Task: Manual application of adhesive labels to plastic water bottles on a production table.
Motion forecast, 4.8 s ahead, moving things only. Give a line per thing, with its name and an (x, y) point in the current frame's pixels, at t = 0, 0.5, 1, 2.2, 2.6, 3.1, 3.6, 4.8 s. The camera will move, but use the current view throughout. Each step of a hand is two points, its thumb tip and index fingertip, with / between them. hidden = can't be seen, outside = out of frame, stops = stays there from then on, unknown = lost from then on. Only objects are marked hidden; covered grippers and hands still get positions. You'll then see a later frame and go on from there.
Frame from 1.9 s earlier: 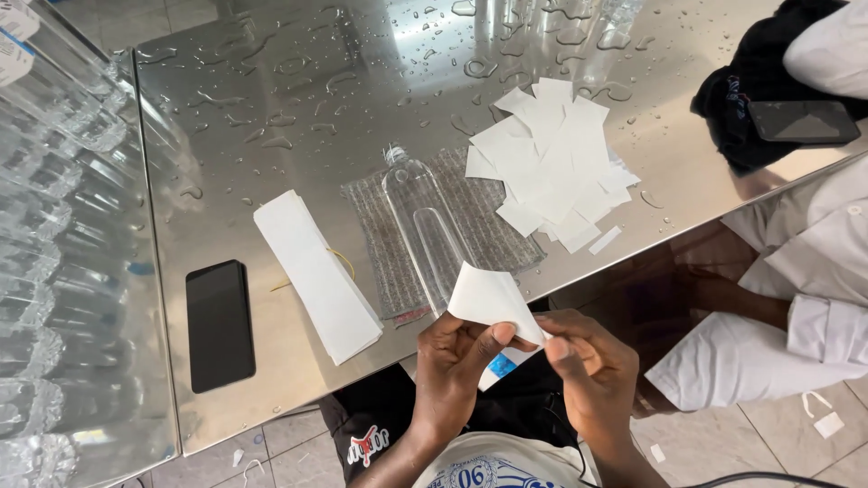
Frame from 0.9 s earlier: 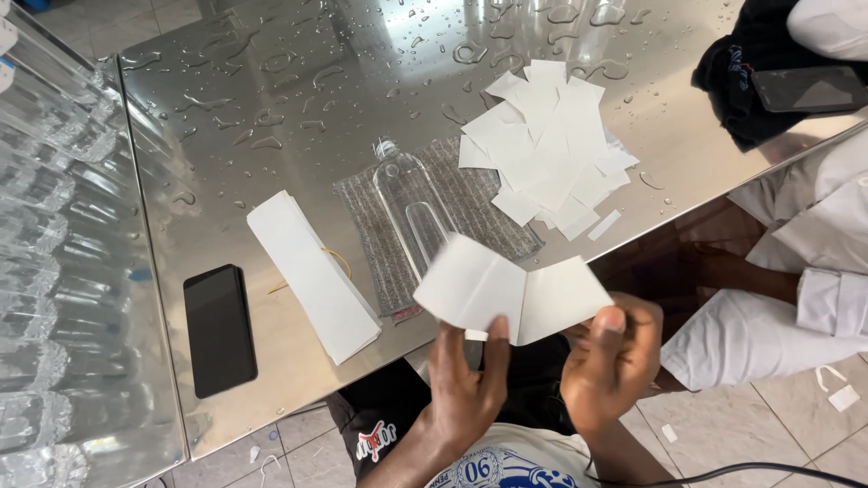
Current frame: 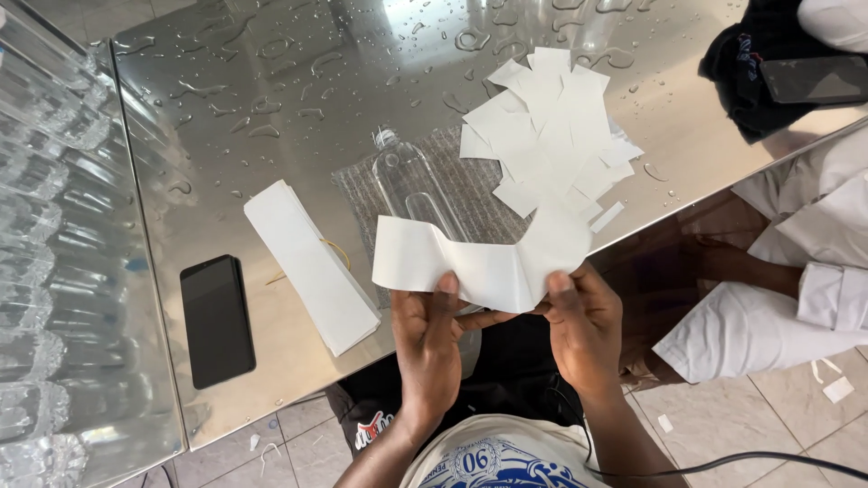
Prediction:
printed adhesive bottle label: (448, 264) (434, 276) (342, 254) (516, 271) (462, 278) (415, 171) (422, 162) (413, 164)
white label backing paper: (553, 247) (579, 239) (569, 106) hidden hidden hidden hidden hidden
left hand: (447, 280)/(440, 247) (402, 292)/(386, 251) (381, 298)/(308, 246) (482, 364)/(480, 345) (415, 303)/(409, 295) (365, 184)/(375, 187) (377, 183)/(394, 198) (372, 172)/(373, 176)
right hand: (560, 280)/(541, 280) (600, 238)/(584, 238) (599, 114)/(615, 87) (534, 291)/(540, 230) (496, 257)/(501, 251) (430, 154)/(441, 148) (430, 143)/(450, 133) (425, 151)/(438, 159)

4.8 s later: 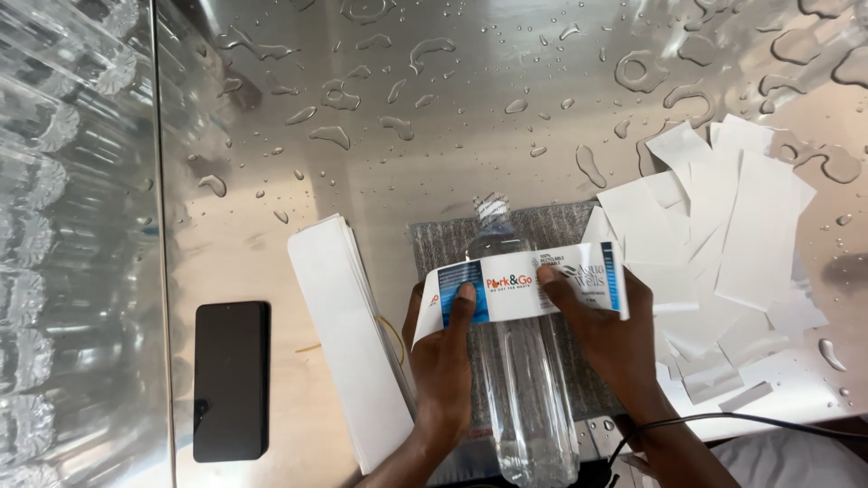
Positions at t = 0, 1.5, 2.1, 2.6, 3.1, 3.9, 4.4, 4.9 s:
clear plastic water bottle: (519, 350) (560, 463) (556, 454) (559, 465) (575, 435) outside outside outside
printed adhesive bottle label: (521, 285) (564, 474) (549, 484) outside (542, 472) outside outside outside
left hand: (466, 290)/(461, 276) outside/(496, 443) (552, 487)/(499, 387) outside/(505, 382) outside/(482, 389) outside outside outside
right hand: (543, 275)/(553, 277) (638, 434)/(644, 348) outside/(654, 461) outside/(623, 418) outside/(552, 378) outside outside outside

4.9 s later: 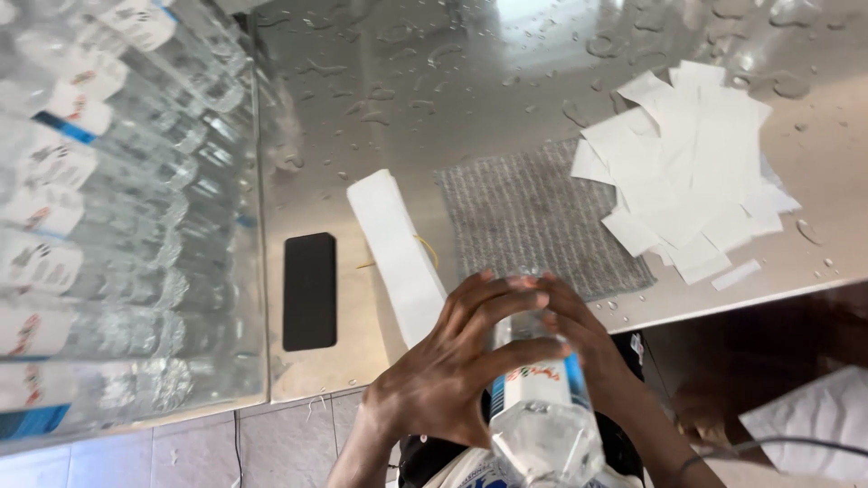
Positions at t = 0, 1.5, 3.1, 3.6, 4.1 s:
clear plastic water bottle: (540, 393) (199, 150) hidden hidden hidden
printed adhesive bottle label: (538, 384) (181, 121) hidden hidden hidden
left hand: (517, 471)/(563, 345) (269, 322)/(251, 299) unknown
right hand: (549, 354)/(536, 318) (157, 154)/(180, 78) outside outside outside

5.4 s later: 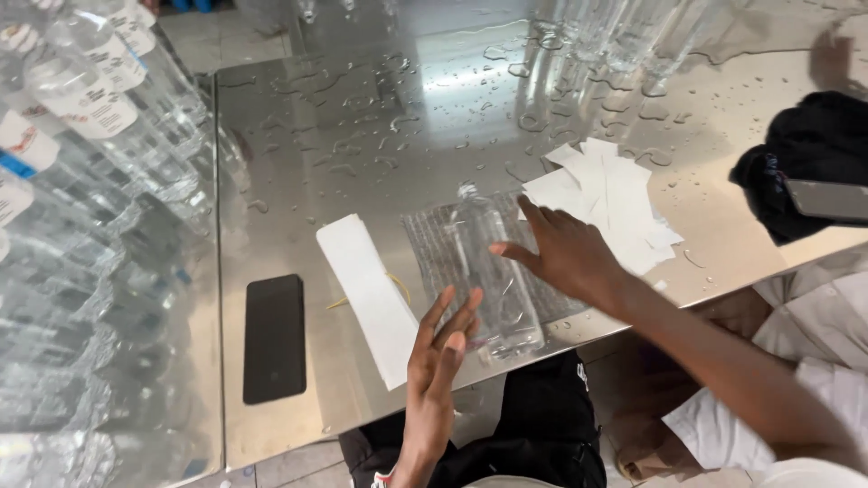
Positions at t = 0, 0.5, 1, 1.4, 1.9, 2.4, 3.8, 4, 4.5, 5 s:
printed adhesive bottle label: hidden hidden hidden hidden (373, 289) (447, 352) (522, 400) (509, 446) (541, 438) (543, 454)
white label backing paper: hidden hidden hidden hidden hidden hidden hidden (476, 415) (490, 407) (460, 390)
left hand: (459, 337)/(454, 287) (545, 437)/(523, 334) (584, 473)/(595, 366) (494, 403)/(465, 334) (395, 389)/(405, 363) outside/(512, 487) (502, 437)/(523, 416) (461, 417)/(480, 402) (496, 420)/(512, 383) (440, 370)/(459, 406)
right hand: (496, 252)/(517, 204) (588, 356)/(529, 285) (679, 369)/(609, 271) (619, 337)/(551, 302) (476, 418)/(448, 403) (472, 381)/(463, 386) (524, 446)/(520, 449) (526, 455)/(504, 439) (561, 429)/(522, 399) (587, 441)/(539, 415)

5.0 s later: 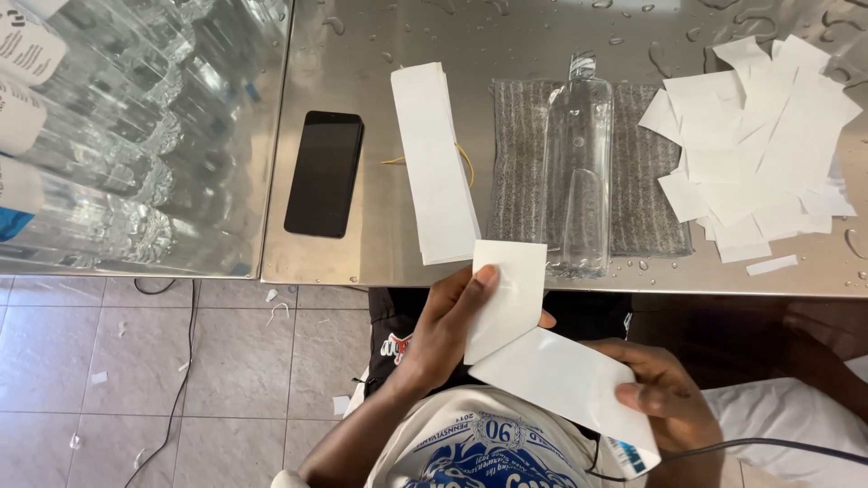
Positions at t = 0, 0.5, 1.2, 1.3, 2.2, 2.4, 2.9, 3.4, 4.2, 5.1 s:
printed adhesive bottle label: (570, 390) (828, 413) (757, 304) (739, 282) (625, 313) (610, 324) (681, 308) (637, 269) (573, 281) (738, 379)
white label backing paper: (506, 298) (718, 215) outside outside outside outside outside outside outside hidden
white label backing paper: hidden hidden hidden hidden (725, 332) (762, 322) (757, 366) (790, 316) (756, 297) hidden
left hand: (490, 270)/(499, 314) (729, 169)/(735, 177) (744, 285)/(736, 292) (739, 288)/(710, 298) (630, 345)/(633, 307) (600, 348)/(601, 297) (683, 377)/(696, 360) (626, 290)/(639, 263) (560, 290)/(553, 231) (700, 405)/(756, 409)
right hand: (624, 396)/(578, 351) outside (773, 334)/(814, 272) (771, 327)/(813, 273) (760, 349)/(736, 354) (808, 339)/(781, 340) (814, 402)/(797, 382) (800, 455)/(779, 328) (788, 318)/(758, 295) outside/(720, 311)

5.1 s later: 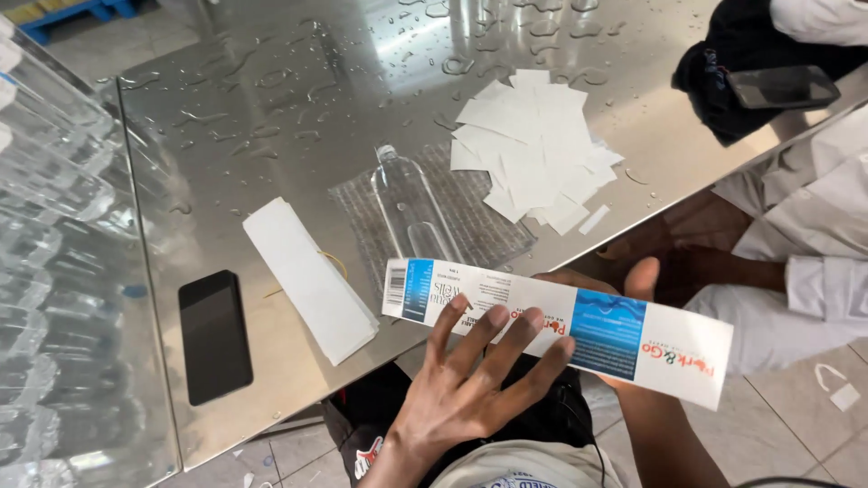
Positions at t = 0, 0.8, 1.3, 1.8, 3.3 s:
printed adhesive bottle label: (556, 325) (571, 347) (597, 315) (546, 349) (398, 159)
left hand: (546, 361)/(566, 342) (477, 339)/(438, 303) unknown
right hand: (639, 268)/(532, 281) (571, 333)/(564, 325) (579, 326)/(550, 306) (555, 358)/(543, 368) (419, 150)/(428, 134)

